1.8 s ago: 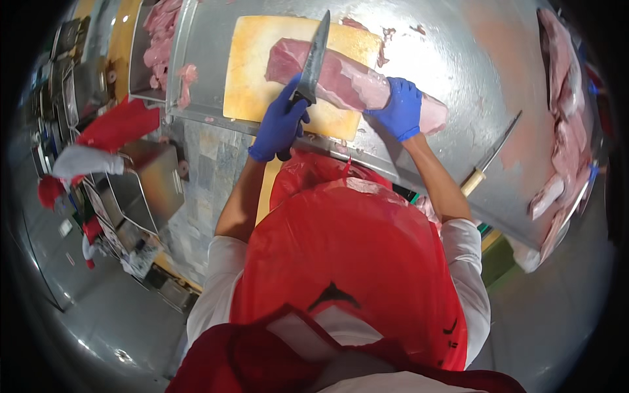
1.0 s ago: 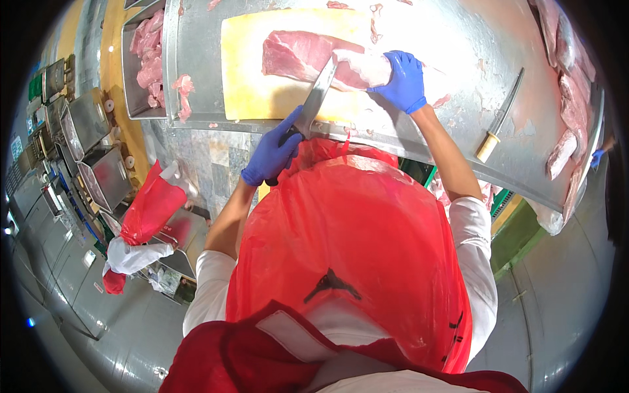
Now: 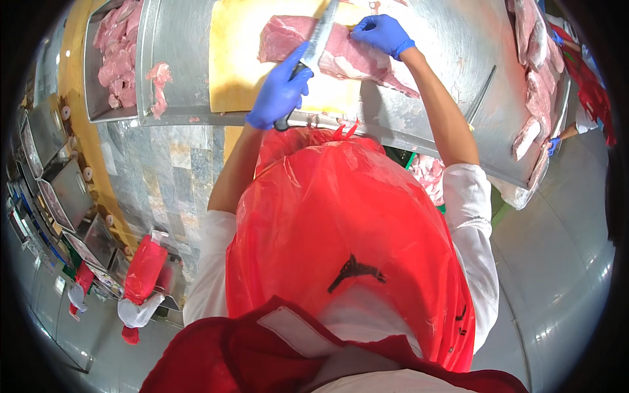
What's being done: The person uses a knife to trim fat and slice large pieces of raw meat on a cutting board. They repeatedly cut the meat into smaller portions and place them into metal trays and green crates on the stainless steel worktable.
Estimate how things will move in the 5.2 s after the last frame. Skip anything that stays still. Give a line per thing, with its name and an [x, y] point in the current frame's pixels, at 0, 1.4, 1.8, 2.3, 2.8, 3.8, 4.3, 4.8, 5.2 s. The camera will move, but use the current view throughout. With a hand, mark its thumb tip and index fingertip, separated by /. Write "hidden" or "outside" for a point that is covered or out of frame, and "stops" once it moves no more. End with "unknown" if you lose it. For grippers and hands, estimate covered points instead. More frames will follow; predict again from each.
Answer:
large black-handled knife: [314, 47] [349, 64] [356, 67] [335, 62] [350, 65] [367, 83] [375, 83] [380, 87] [385, 89]
long raw pork loin: [339, 53] [346, 54] [345, 56] [327, 55] [342, 58] [323, 60] [321, 62] [320, 60] [326, 61]
left hand: [310, 72]/[306, 48] [349, 84]/[347, 60] [354, 82]/[352, 54] [332, 83]/[325, 55] [343, 84]/[343, 57] [363, 102]/[364, 73] [374, 95]/[379, 69] [383, 100]/[381, 73] [389, 100]/[390, 77]
right hand: [352, 34]/[358, 34] [373, 30]/[370, 29] [384, 32]/[385, 28] [358, 41]/[368, 40] [370, 39]/[371, 49] [395, 37]/[394, 44] [416, 39]/[415, 45] [423, 37]/[426, 46] [443, 41]/[441, 52]

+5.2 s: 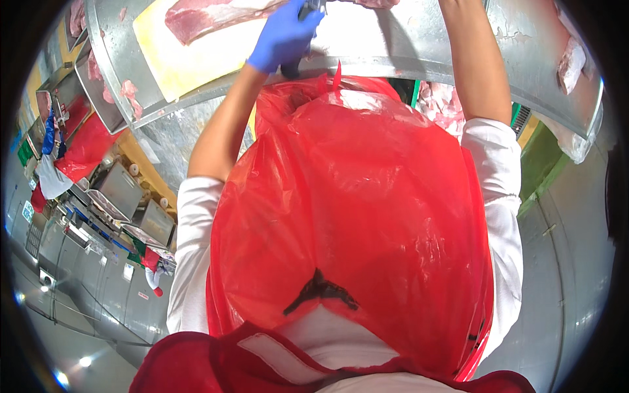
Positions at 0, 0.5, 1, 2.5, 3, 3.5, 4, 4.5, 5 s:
large black-handled knife: [313, 8] [328, 6] [350, 13] [413, 32] outside outside outside outside [319, 1]
long raw pork loin: [270, 7] outside outside outside outside outside outside outside outside
left hand: [322, 18]/outside [329, 25]/outside [355, 27]/outside [397, 53]/[405, 22] [302, 1]/outside outside outside [313, 9]/outside [301, 17]/outside

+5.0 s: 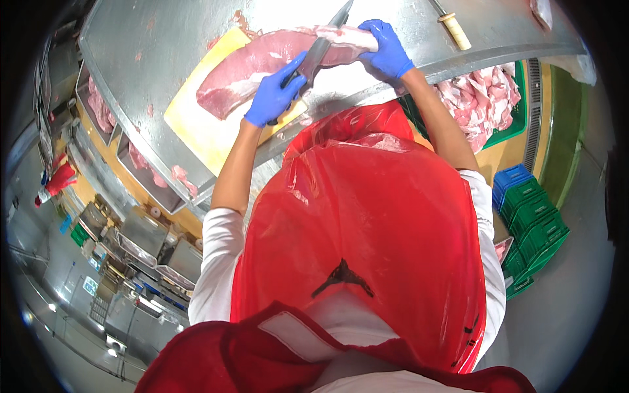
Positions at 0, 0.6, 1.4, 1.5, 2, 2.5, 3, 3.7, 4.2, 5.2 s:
large black-handled knife: [316, 55] [255, 42] [311, 18] [311, 19] [322, 44] [338, 36] [348, 32] [373, 55] [398, 78] [263, 72]
long raw pork loin: [282, 51] [287, 43] [276, 49] [275, 51] [272, 56] [275, 55] [284, 50] [303, 45] [291, 48] [281, 49]
thin pork trimming: hidden hidden hidden hidden [349, 13] [353, 5] [376, 8] [407, 14] [535, 46] hidden
left hand: [307, 75]/[305, 52] [263, 63]/[251, 45] [311, 39]/[309, 22] [311, 42]/[308, 23] [324, 67]/[315, 45] [340, 60]/[329, 38] [350, 52]/[339, 30] [369, 81]/[364, 54] [386, 102]/[384, 73] [263, 98]/[254, 78]
right hand: [359, 52]/[360, 28] [317, 14]/outside [334, 6]/[337, 6] [337, 9]/[340, 9] [344, 7]/[350, 9] outside/[365, 4] outside outside [548, 65]/[544, 53] [315, 50]/[312, 23]

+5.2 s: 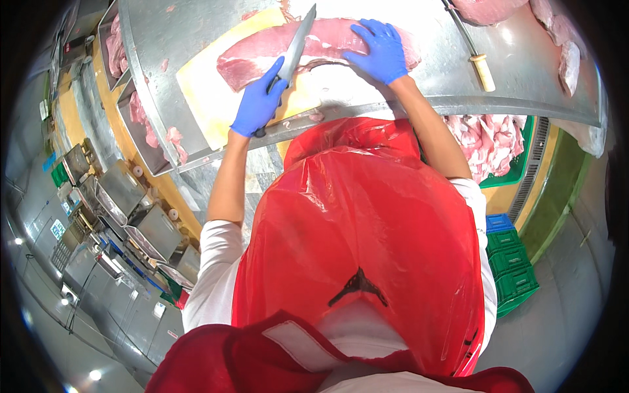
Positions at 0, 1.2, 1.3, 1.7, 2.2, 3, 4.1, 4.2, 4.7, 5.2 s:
large black-handled knife: [292, 59] [207, 35] [203, 26] [331, 51] [329, 59] [354, 59] [361, 55] [364, 54] [395, 61] [408, 54]
small scrap of fat: hidden hidden hidden hidden hidden hidden hidden hidden [402, 60] [425, 38]
left hand: [284, 83]/[281, 62] [209, 31]/[195, 25] [220, 40]/[201, 29] [323, 67]/[322, 51] [317, 75]/[317, 58] [347, 80]/[342, 62] [339, 70]/[349, 50] [341, 70]/[351, 50] [386, 74]/[389, 51] [382, 83]/[387, 53]
right hand: [347, 53]/[352, 26] [349, 72]/[341, 53] [379, 55]/[385, 35] [391, 52]/[401, 39] [389, 55]/[399, 41] [384, 62]/[397, 48] [394, 70]/[409, 62] [394, 71]/[410, 63] [397, 73]/[408, 65] [435, 55]/[430, 27]

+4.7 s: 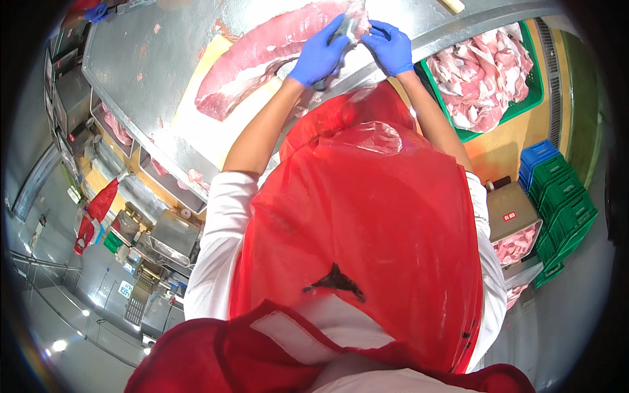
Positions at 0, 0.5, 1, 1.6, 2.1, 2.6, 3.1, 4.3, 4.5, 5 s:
large black-handled knife: [347, 27] [325, 18] [381, 100] [334, 110] [208, 101] [198, 117] [193, 156] [187, 171] [194, 163] [215, 147]
long raw pork loin: [273, 41] [263, 44] [263, 44] [263, 44] [261, 44] [261, 50] [100, 186] hidden hidden hidden
small scrap of fat: [361, 22] outside [421, 41] hidden hidden hidden hidden hidden hidden hidden
long raw pork loin: hidden hidden [110, 42] hidden hidden hidden hidden [220, 127] [219, 125] [224, 120]
left hand: [344, 44]/[337, 20] [316, 60]/[311, 28] [370, 122]/[367, 123] [326, 145]/[325, 135] [219, 125]/[220, 122] [206, 138]/[210, 136] [213, 175]/[215, 171] [202, 188]/[198, 179] [207, 181]/[204, 171] [222, 171]/[218, 156]
right hand: [362, 36]/[370, 24] [356, 2]/outside [403, 66]/[408, 52] [468, 79]/[482, 71] [302, 47]/[295, 22] [314, 19]/[281, 6] [114, 201]/[110, 194] [287, 72]/[256, 71] [277, 83]/[252, 63] [275, 89]/[259, 55]

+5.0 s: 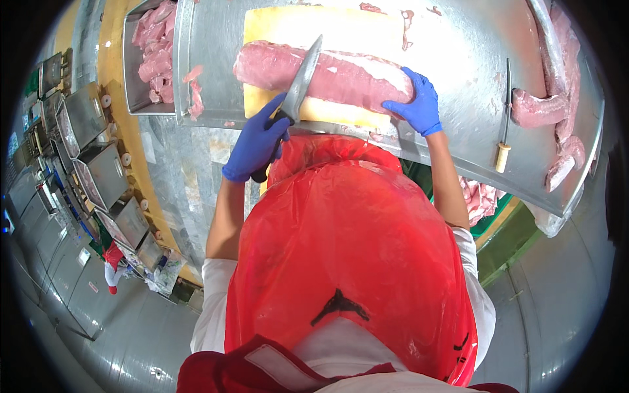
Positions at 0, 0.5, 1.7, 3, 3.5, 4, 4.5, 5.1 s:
large black-handled knife: [299, 88] [239, 80] [272, 98] [307, 88] [313, 98] [333, 90] [344, 92] [288, 78]
long raw pork loin: [329, 76] [326, 78] [322, 91] [336, 83] [337, 91] [343, 89] [341, 85] [333, 83]
left hand: [287, 119]/[285, 97] [238, 110]/[232, 87] [257, 123]/[264, 99] [293, 111]/[296, 86] [294, 123]/[299, 97] [310, 119]/[317, 95] [332, 115]/[338, 90] [279, 108]/[281, 83]
right hand: [385, 102]/[402, 69] [356, 89]/[364, 61] [345, 106]/[344, 78] [383, 122]/[409, 110] [383, 132]/[403, 131] [389, 129]/[409, 127] [395, 119]/[414, 110] [382, 87]/[400, 61]

